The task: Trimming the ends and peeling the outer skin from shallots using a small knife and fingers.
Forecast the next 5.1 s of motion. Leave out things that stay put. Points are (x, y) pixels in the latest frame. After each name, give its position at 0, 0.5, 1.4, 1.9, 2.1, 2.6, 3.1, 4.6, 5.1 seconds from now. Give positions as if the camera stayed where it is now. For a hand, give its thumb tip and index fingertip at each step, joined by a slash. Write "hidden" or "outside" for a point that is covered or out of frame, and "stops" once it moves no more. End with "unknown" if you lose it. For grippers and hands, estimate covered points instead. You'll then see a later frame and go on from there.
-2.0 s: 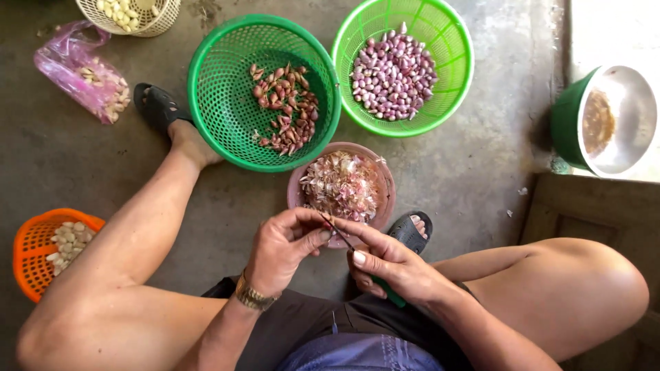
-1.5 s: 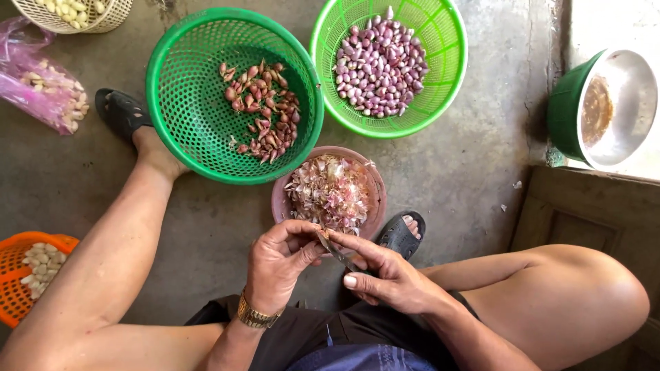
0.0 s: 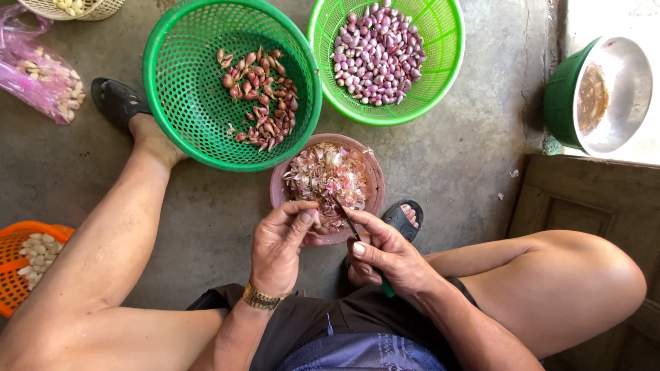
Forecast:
small green-handled knife: (363, 247) (352, 248) (363, 255) (365, 257) (363, 253) (362, 252) (364, 250) (371, 240) (368, 225)
small purple shallot: (311, 214) (320, 220) (324, 224) (328, 226) (328, 225) (329, 223) (326, 221) (320, 216) hidden
left hand: (308, 214)/(315, 203) (332, 229)/(321, 220) (321, 227)/(320, 215) (324, 226)/(324, 218) (324, 226)/(324, 218) (324, 224)/(324, 215) (322, 224)/(323, 216) (315, 221)/(315, 215) (286, 109)/(283, 99)
right hand: (355, 249)/(339, 213) (350, 255)/(331, 220) (355, 256)/(335, 218) (358, 258)/(335, 217) (358, 254)/(337, 217) (355, 253)/(335, 214) (355, 253)/(335, 214) (360, 236)/(347, 195) (356, 210)/(340, 195)

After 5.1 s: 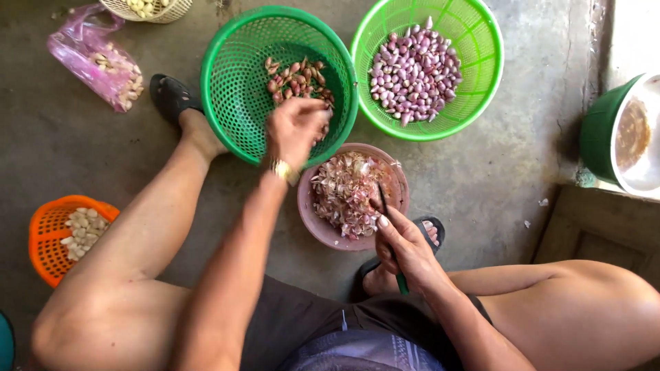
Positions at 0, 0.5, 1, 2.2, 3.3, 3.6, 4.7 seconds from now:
small green-handled knife: (391, 235) (378, 238) (381, 238) (376, 254) (389, 250) stops
reddish-purple shallot: hidden hidden (328, 165) (346, 223) (355, 218) (349, 217) (354, 222)
left hand: (323, 117)/(321, 107) (282, 136)/(280, 138) (320, 159)/(324, 153) (352, 231)/(344, 223) (354, 221)/(351, 209) (350, 216)/(347, 206) (355, 227)/(352, 214)
right hand: (380, 219)/(366, 203) (362, 235)/(357, 201) (373, 231)/(362, 201) (368, 263)/(350, 221) (377, 243)/(368, 206) (377, 246)/(366, 201) (382, 247)/(369, 211)

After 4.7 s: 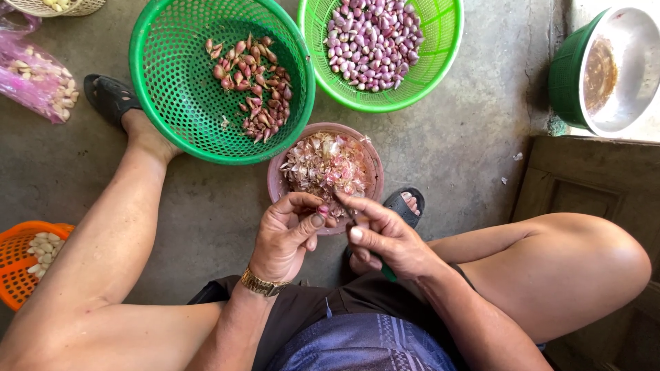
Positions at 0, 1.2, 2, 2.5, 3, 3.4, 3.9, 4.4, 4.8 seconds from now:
small green-handled knife: (363, 235) (349, 234) (359, 232) (364, 213) (376, 204) (358, 213) (353, 215) (367, 201) (362, 202)
slender pale purple shallot: hidden hidden hidden hidden hidden hidden (244, 111) (320, 197) (339, 217)
left hand: (323, 217)/(320, 204) (321, 213)/(319, 201) (320, 215)/(311, 194) (310, 176)/(314, 169) (220, 91)/(218, 89) (265, 134)/(264, 126) (248, 113)/(244, 107) (321, 196)/(316, 184) (336, 218)/(328, 208)
right hand: (353, 235)/(336, 199) (347, 242)/(329, 205) (350, 236)/(334, 193) (357, 202)/(350, 170) (349, 210)/(350, 210) (339, 205)/(336, 201) (340, 216)/(333, 182) (339, 215)/(354, 164) (336, 221)/(346, 168)

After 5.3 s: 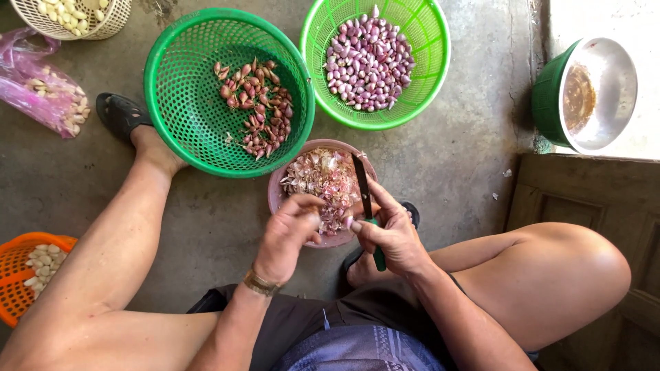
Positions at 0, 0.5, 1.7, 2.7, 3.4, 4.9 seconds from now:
small green-handled knife: (368, 211) (354, 237) (359, 230) (356, 241) (352, 246) (367, 217)
slender pale purple shallot: (349, 222) (318, 216) (314, 212) (336, 221) (325, 217) hidden
left hand: (317, 218)/(323, 201) (325, 222)/(323, 206) (312, 218)/(308, 206) (335, 227)/(329, 219) (324, 222)/(319, 212) (339, 155)/(339, 139)
right hand: (351, 227)/(359, 176) (352, 237)/(332, 204) (354, 233)/(342, 193) (348, 237)/(332, 213) (346, 254)/(330, 211) (343, 216)/(343, 222)

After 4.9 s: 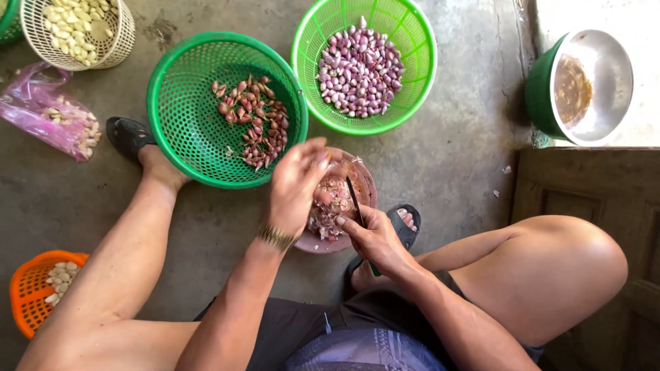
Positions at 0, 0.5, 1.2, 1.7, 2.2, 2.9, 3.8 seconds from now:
small green-handled knife: (360, 222) (344, 245) (339, 250) (336, 242) (344, 243) (356, 237) (355, 241)
left hand: (326, 162)/(326, 147) (307, 225)/(301, 211) (314, 232)/(307, 220) (322, 232)/(311, 225) (315, 227)/(315, 215) (304, 226)/(307, 215) (314, 223)/(318, 215)
right hand: (337, 221)/(338, 227) (339, 239)/(320, 211) (336, 260)/(317, 221) (334, 253)/(319, 223) (338, 244)/(324, 219) (347, 228)/(338, 203) (342, 231)/(335, 206)

